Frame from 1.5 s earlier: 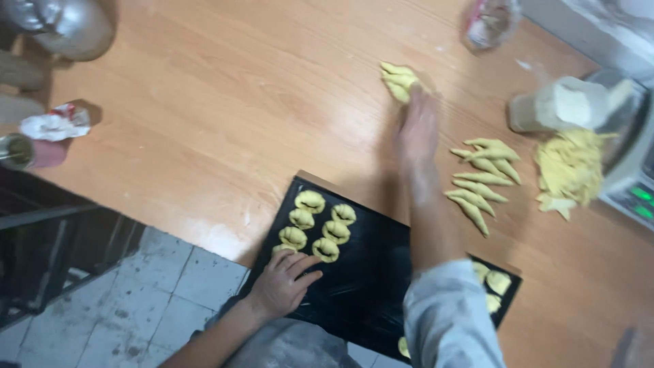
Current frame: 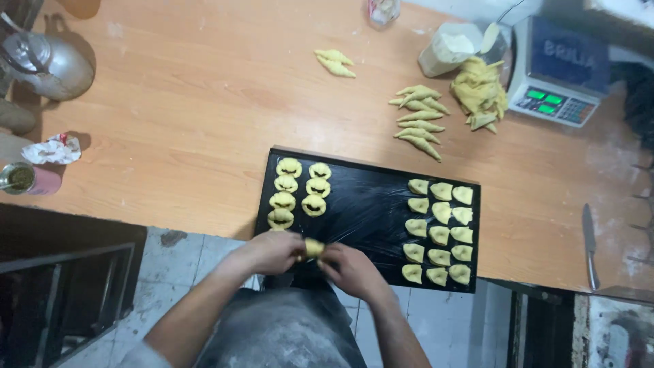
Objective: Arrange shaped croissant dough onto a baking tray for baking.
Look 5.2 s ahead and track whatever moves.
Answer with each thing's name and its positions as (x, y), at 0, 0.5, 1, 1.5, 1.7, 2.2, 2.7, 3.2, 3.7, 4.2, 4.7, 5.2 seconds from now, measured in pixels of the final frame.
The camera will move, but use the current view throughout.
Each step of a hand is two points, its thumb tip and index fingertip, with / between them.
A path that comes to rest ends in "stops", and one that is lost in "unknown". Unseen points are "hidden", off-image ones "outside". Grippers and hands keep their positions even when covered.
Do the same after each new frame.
rolled croissant dough: (312, 247) (314, 219) (316, 218) (320, 213) stops
rolled croissant dough: (336, 67) (336, 67) (336, 67) (331, 72) (328, 91) (335, 201) (327, 267) (317, 231) (316, 234) (317, 222) stops
rolled croissant dough: (334, 56) (334, 56) (334, 56) (334, 56) (334, 56) (334, 56) (334, 56) (334, 56) (334, 56) (334, 56) (331, 52) (333, 174)
left hand: (302, 259)/(306, 255) (308, 229)/(310, 225) (308, 243)/(311, 230) (287, 241)/(294, 223) (278, 228)/(282, 214) (314, 203)/(320, 186) (300, 252)/(307, 259) (308, 253)/(311, 246) (309, 248)/(309, 246) (300, 262)/(300, 257) (267, 256)/(268, 248) (314, 175)/(317, 164)
right hand: (319, 267)/(318, 265) (318, 233)/(318, 226) (327, 225)/(325, 218) (328, 70)/(329, 51) (333, 87)/(331, 72) (348, 213)/(352, 194) (384, 265)/(373, 266) (324, 258)/(318, 245) (317, 256)/(318, 247) (337, 191)/(338, 186) (333, 52)/(338, 42) (342, 183)/(342, 164)

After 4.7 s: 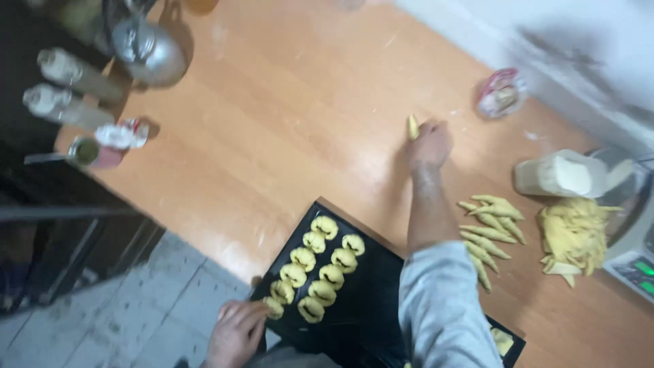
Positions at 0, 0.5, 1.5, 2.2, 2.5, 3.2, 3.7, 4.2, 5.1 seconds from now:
rolled croissant dough: (413, 128) (368, 277) (330, 309) (325, 318) (325, 323) (362, 334) (362, 334) (362, 334) hidden
rolled croissant dough: (479, 270) (479, 270) (479, 270) (479, 270) (479, 270) (487, 262) (424, 302) (434, 281) (452, 283)
rolled croissant dough: (480, 255) (480, 255) (480, 255) (480, 255) (480, 255) (480, 255) (480, 255) (480, 255) (462, 279)
left hand: (265, 322)/(269, 314) (346, 275)/(354, 258) (315, 312)/(319, 308) (313, 315)/(311, 314) (315, 329)/(319, 319) (355, 311)/(351, 309) (413, 300)/(413, 291) (402, 266)/(406, 260) (434, 318)/(448, 291)
right hand: (414, 133)/(425, 126) (372, 294)/(380, 271) (329, 335)/(328, 321) (308, 341)/(314, 325) (308, 343)/(317, 327) (491, 273)/(509, 272) (445, 321)/(444, 310) (458, 303)/(459, 297) (471, 293)/(483, 295)

